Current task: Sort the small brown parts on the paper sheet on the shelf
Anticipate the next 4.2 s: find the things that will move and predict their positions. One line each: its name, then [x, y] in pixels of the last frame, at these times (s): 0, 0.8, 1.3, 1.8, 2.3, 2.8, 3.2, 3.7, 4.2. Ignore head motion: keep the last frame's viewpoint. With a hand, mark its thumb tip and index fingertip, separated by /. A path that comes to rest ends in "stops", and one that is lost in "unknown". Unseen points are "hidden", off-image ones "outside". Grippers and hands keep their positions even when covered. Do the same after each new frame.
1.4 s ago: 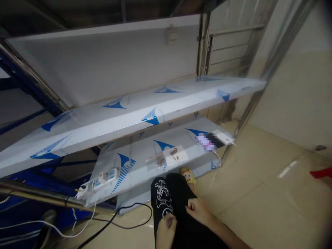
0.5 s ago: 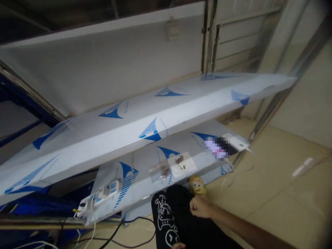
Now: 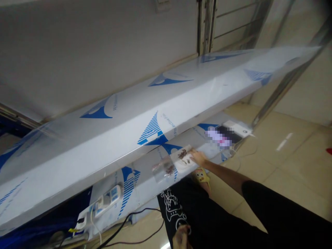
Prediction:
small clear plastic zip bag: [183, 231] [168, 205] [179, 215] [172, 210] [168, 214] [161, 206] [169, 202] [169, 192] [164, 191]
left hand: [185, 225]/[190, 228] [176, 195]/[176, 199] [185, 211]/[187, 207] [178, 203]/[180, 204] [175, 204]/[173, 204] [168, 197]/[167, 198] [175, 196]/[175, 195] [174, 184]/[175, 185] [170, 184]/[169, 181]
right hand: [191, 157]/[188, 153] [183, 155]/[184, 155] [184, 215]/[182, 211] [188, 176]/[186, 178] [185, 152]/[186, 149] [180, 153]/[181, 153] [175, 198]/[173, 195] [173, 165]/[173, 167] [181, 150]/[181, 151]

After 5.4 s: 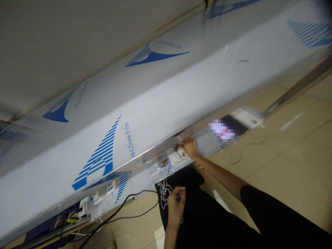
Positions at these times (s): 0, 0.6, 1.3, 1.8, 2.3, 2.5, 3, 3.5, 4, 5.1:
small clear plastic zip bag: [178, 197] [176, 191] [176, 196] [173, 191] [180, 199] [182, 205] [188, 241] [184, 241] outside outside
left hand: [185, 190]/[186, 189] [180, 190]/[182, 187] [182, 189]/[183, 188] [180, 184]/[180, 183] [185, 195]/[188, 193] [188, 201]/[191, 202] [189, 225]/[190, 217] [191, 248]/[181, 228] outside/[164, 246] outside
right hand: [180, 145]/[180, 145] [178, 192]/[178, 190] [181, 150]/[179, 149] [175, 171]/[175, 169] [179, 195]/[179, 197] [184, 204]/[183, 207] [193, 224]/[192, 219] [186, 229]/[183, 222] outside/[183, 243] outside

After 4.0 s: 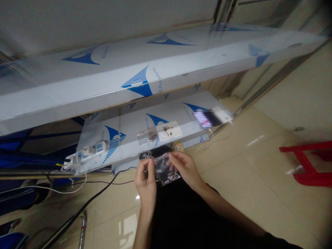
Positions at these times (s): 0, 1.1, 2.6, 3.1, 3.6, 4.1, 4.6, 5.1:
small clear plastic zip bag: [166, 169] [171, 174] [161, 165] [160, 162] [156, 158] [157, 149] [156, 141] [151, 134]
left hand: [152, 163]/[153, 162] [168, 172]/[170, 169] [156, 161]/[156, 166] [154, 157]/[155, 158] [150, 156]/[152, 157] [150, 145]/[155, 149] [151, 156]/[146, 150] [141, 168]/[139, 166]
right hand: [170, 157]/[166, 158] [179, 166]/[176, 166] [167, 151]/[165, 157] [159, 154]/[161, 157] [158, 151]/[157, 157] [160, 149]/[160, 150] [159, 141]/[159, 140] [152, 134]/[155, 129]

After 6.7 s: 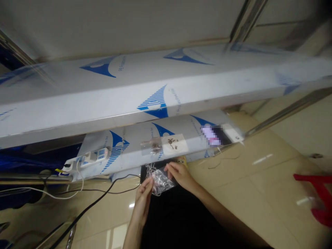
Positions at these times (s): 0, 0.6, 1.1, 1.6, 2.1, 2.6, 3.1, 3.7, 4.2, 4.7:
small clear plastic zip bag: [161, 182] [173, 191] [174, 198] [177, 201] [172, 188] [173, 185] [170, 184] [173, 181] [169, 190] [152, 184]
left hand: [153, 180]/[155, 175] [174, 185]/[175, 185] [174, 198]/[175, 196] [178, 195]/[176, 202] [175, 196]/[175, 197] [176, 199]/[178, 205] [173, 195]/[176, 200] [178, 195]/[180, 183] [172, 191]/[176, 182] [157, 180]/[157, 173]
right hand: [168, 165]/[165, 172] [178, 194]/[173, 188] [177, 206]/[172, 198] [183, 204]/[176, 212] [180, 200]/[172, 198] [179, 198]/[174, 200] [182, 192]/[178, 191] [180, 189]/[175, 182] [172, 191]/[170, 193] [177, 147]/[175, 144]

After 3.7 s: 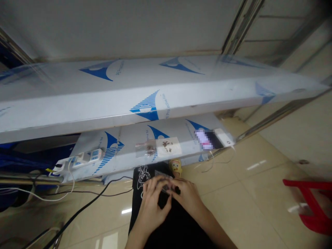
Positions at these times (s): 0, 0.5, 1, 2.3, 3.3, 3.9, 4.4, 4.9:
small clear plastic zip bag: [164, 182] [159, 191] [143, 185] [154, 178] [141, 189] [157, 177] [150, 172] [149, 178]
left hand: [167, 196]/[170, 184] [162, 192]/[166, 183] [148, 181]/[148, 174] [157, 177]/[159, 172] [148, 184]/[147, 180] [160, 175]/[161, 171] [158, 167]/[157, 165] [144, 163]/[146, 163]
right hand: [170, 190]/[166, 183] [162, 192]/[160, 194] [171, 150]/[169, 147] [155, 178]/[155, 176] [167, 143]/[168, 143] [163, 173]/[163, 171] [174, 153]/[172, 151] [164, 144]/[163, 143]

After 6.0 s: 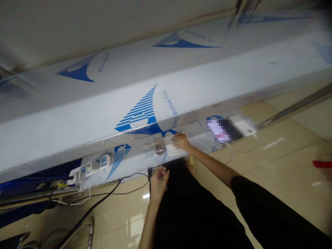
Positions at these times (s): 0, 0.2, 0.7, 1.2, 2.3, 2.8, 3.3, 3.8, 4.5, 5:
small clear plastic zip bag: [161, 174] [159, 174] [165, 172] [164, 171] [168, 180] [174, 184] [175, 194] [180, 199] [185, 220] [192, 228]
left hand: [169, 171]/[166, 169] [166, 172]/[164, 170] [170, 172]/[169, 168] [169, 169]/[166, 162] [176, 177]/[175, 172] [175, 182]/[173, 178] [167, 194]/[171, 194] [169, 201]/[172, 198] [179, 216]/[179, 212] [190, 224]/[191, 220]
right hand: [173, 143]/[172, 141] [172, 139]/[172, 140] [166, 173]/[166, 171] [172, 149]/[171, 149] [174, 173]/[171, 172] [180, 184]/[176, 181] [182, 189]/[180, 187] [187, 192]/[184, 191] [188, 210]/[185, 206] [195, 221]/[192, 215]

